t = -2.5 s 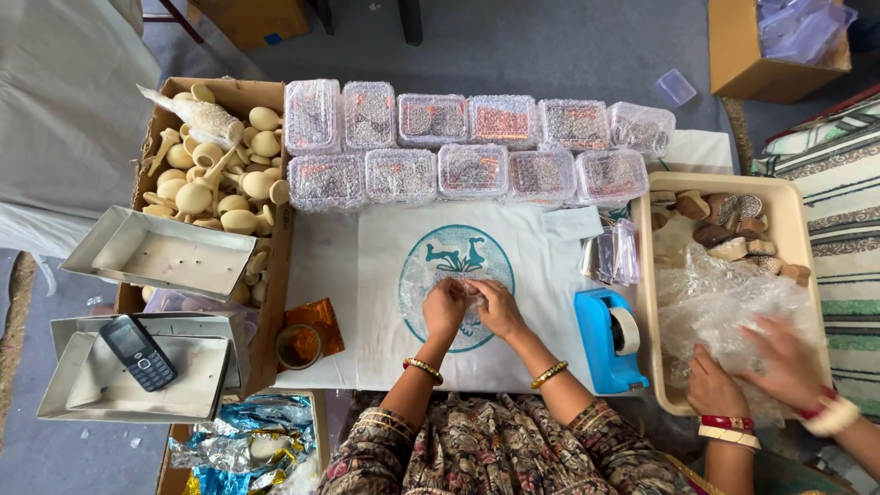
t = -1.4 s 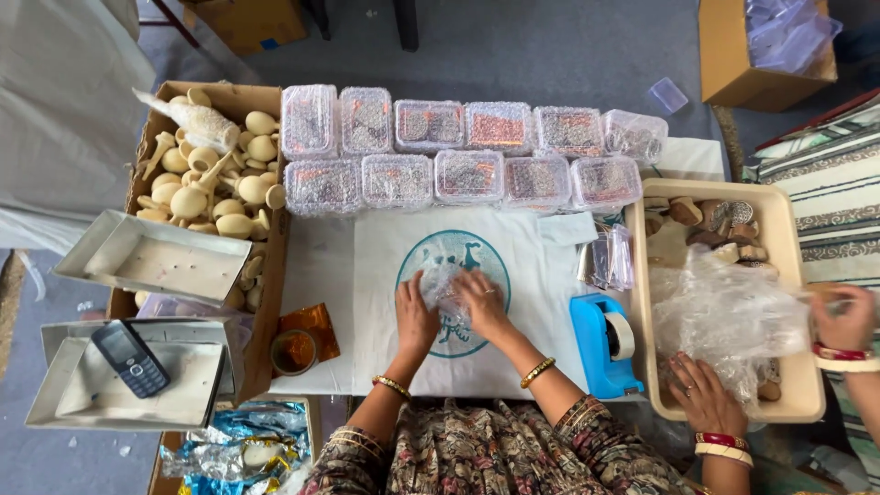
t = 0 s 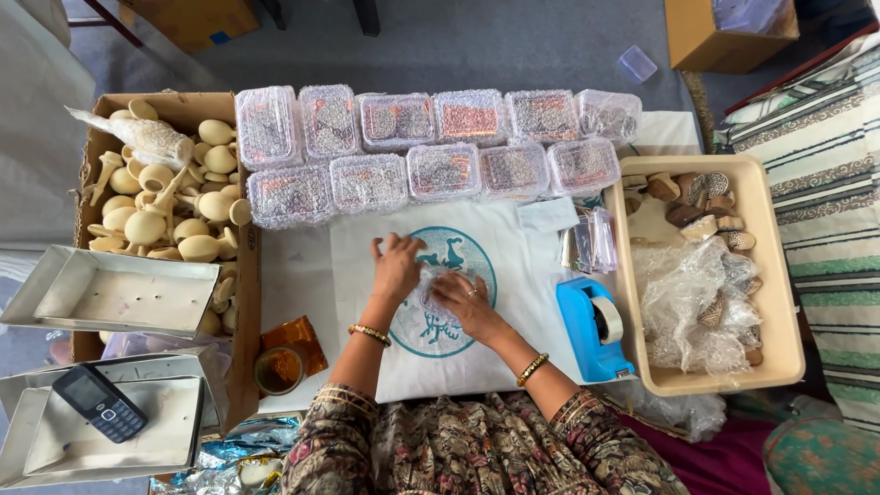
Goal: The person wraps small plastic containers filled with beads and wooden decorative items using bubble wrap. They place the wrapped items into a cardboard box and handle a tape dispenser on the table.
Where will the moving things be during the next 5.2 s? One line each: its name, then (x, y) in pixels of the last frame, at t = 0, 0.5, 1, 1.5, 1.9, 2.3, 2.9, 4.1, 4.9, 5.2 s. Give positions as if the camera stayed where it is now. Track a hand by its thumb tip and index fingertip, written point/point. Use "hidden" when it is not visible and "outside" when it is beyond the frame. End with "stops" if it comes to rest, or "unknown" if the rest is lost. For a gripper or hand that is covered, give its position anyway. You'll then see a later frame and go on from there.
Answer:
left hand: (422, 268)/(424, 253) (418, 267)/(404, 240) (407, 293)/(411, 276) (401, 291)/(408, 284) (408, 285)/(412, 273) (419, 302)/(425, 269) (413, 267)/(427, 252) (406, 272)/(395, 280) (408, 291)/(377, 295) (415, 279)/(384, 248)

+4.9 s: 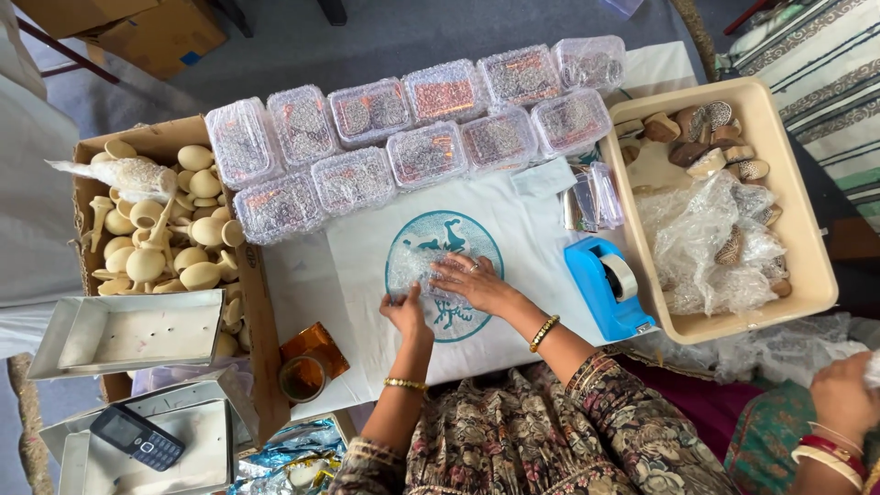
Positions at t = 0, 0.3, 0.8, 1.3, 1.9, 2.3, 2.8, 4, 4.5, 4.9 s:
clear bubble wrap sheet: (426, 274) (430, 269) (433, 276) (439, 271) (444, 275) (446, 275) (444, 271) (455, 266) (456, 269) (461, 281)
left hand: (414, 282)/(385, 291) (418, 270)/(381, 245) (414, 263)/(399, 258) (411, 269)/(401, 266) (403, 271)/(405, 266) (414, 265)/(405, 271) (416, 284)/(389, 288) (465, 279)/(457, 257) (476, 280)/(458, 257) (463, 291)/(465, 260)
right hand: (468, 286)/(428, 283) (467, 286)/(428, 285) (469, 285)/(427, 283) (432, 269)/(436, 253) (440, 255)/(444, 257) (439, 258)/(442, 254) (441, 261)/(435, 255) (465, 258)/(462, 225) (480, 254)/(468, 223) (491, 292)/(483, 272)

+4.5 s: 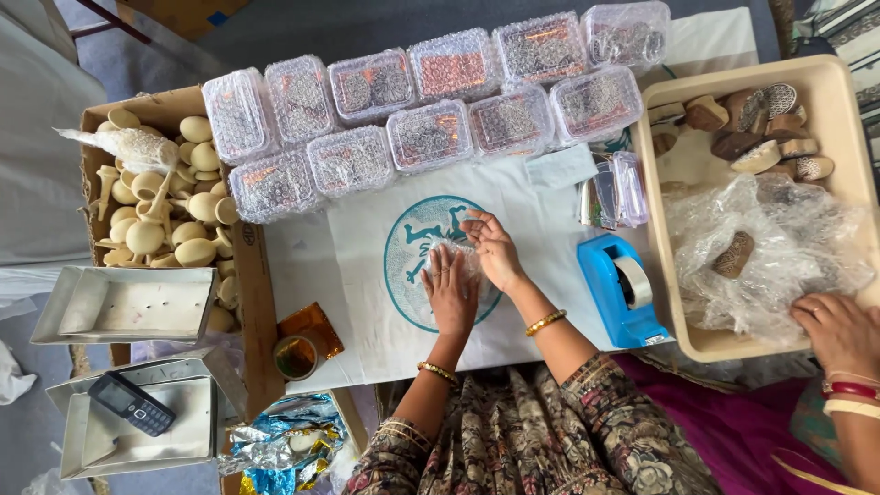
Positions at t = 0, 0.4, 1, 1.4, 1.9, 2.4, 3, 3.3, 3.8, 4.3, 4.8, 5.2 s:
left hand: (474, 275)/(457, 250) (461, 285)/(464, 254) (460, 281)/(454, 253) (462, 290)/(439, 257) (461, 290)/(455, 272) (460, 287)/(457, 277) (458, 283)/(456, 279) stops
right hand: (479, 249)/(469, 215) (490, 288)/(483, 266) (475, 271)/(459, 256) (473, 267)/(462, 266) (468, 265)/(464, 269) (461, 263)/(459, 263) (474, 288)/(464, 282) (529, 310)/(523, 301) (652, 331)/(653, 320) (643, 324)/(649, 325) (654, 344)/(650, 350) (646, 343)/(645, 348)

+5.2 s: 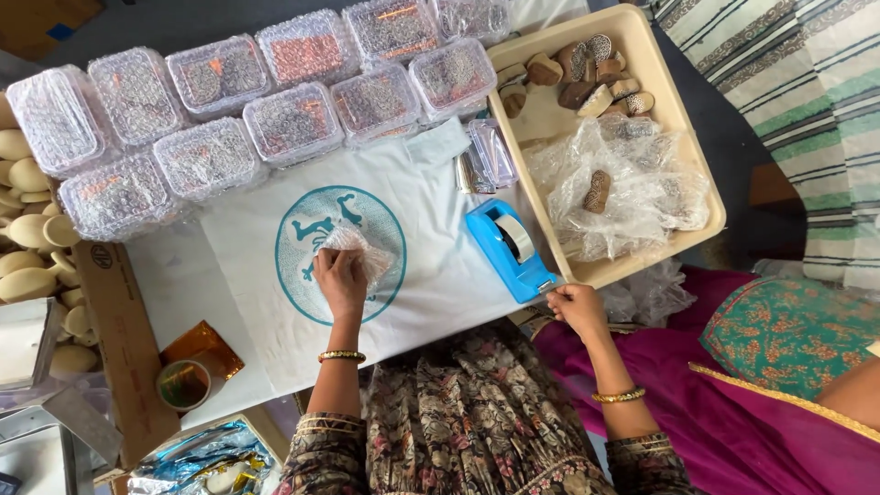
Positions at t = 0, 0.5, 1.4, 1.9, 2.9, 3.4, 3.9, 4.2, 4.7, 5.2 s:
left hand: (357, 258)/(359, 253) (357, 259)/(355, 250) (348, 263)/(342, 241) (354, 265)/(351, 253) (357, 267)/(352, 256) (359, 264)/(354, 259) (361, 267)/(357, 256) (359, 266)/(355, 261) (341, 295)/(353, 259) (345, 275)/(346, 245)
right hand: (549, 294)/(549, 300) (495, 312)/(499, 310) (370, 260)/(364, 245) (366, 261)/(359, 247) (359, 252)/(359, 249) (354, 252)/(359, 248) (369, 241)/(369, 226) (377, 255)/(369, 240) (366, 311)/(363, 261) (359, 284)/(358, 245)

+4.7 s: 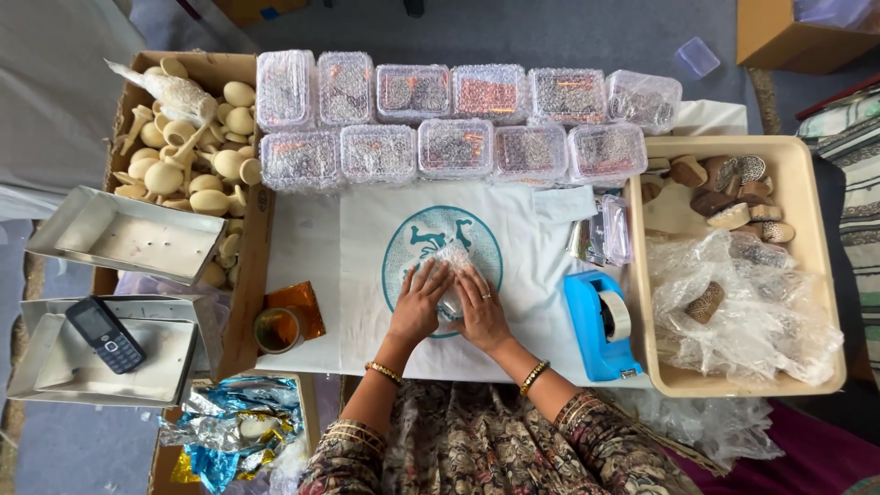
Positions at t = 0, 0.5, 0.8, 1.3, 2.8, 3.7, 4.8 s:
small clear plastic container of beads: (450, 281) (447, 283) (451, 284) (452, 285) (449, 284) (482, 284) (281, 83)
clear bubble wrap sheet: (450, 275) (449, 283) (451, 284) (452, 285) (449, 284) (482, 284) (281, 83)
left hand: (427, 302)/(450, 273) (439, 285)/(450, 259) (449, 283)/(446, 269) (442, 288)/(435, 262) (434, 283)/(430, 259) (457, 293)/(452, 275) (272, 106)/(256, 113)
right hand: (443, 324)/(458, 278) (452, 297)/(462, 263) (463, 286)/(472, 256) (464, 294)/(472, 271) (615, 219)/(640, 212) (502, 282)/(508, 264) (482, 332)/(500, 268)

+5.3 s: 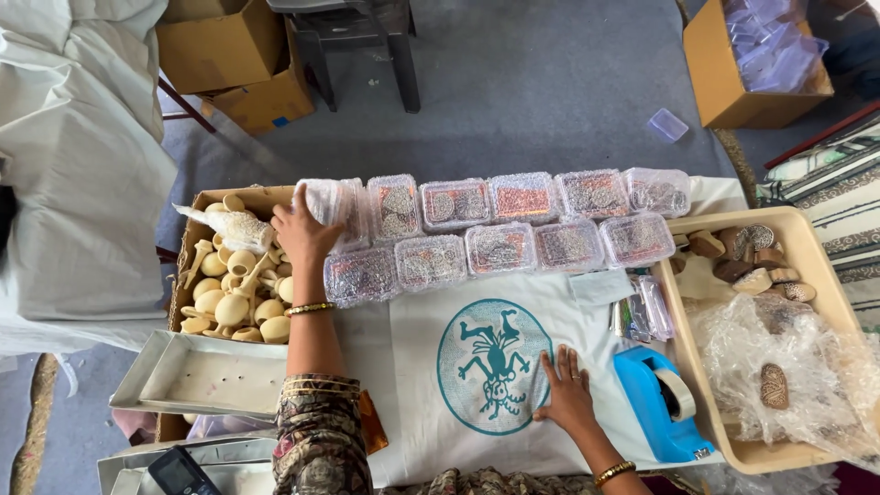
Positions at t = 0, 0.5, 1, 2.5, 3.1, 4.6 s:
left hand: (342, 234)/(308, 184) (361, 217)/(314, 178) (365, 216)/(318, 179) (549, 384)/(545, 363) (797, 446)/(787, 407) (471, 431)/(472, 430)
right hand: (536, 419)/(544, 351) (536, 420)/(544, 352) (538, 417)/(544, 349) (783, 421)/(805, 394) (759, 432)/(763, 421) (788, 407)/(787, 387)

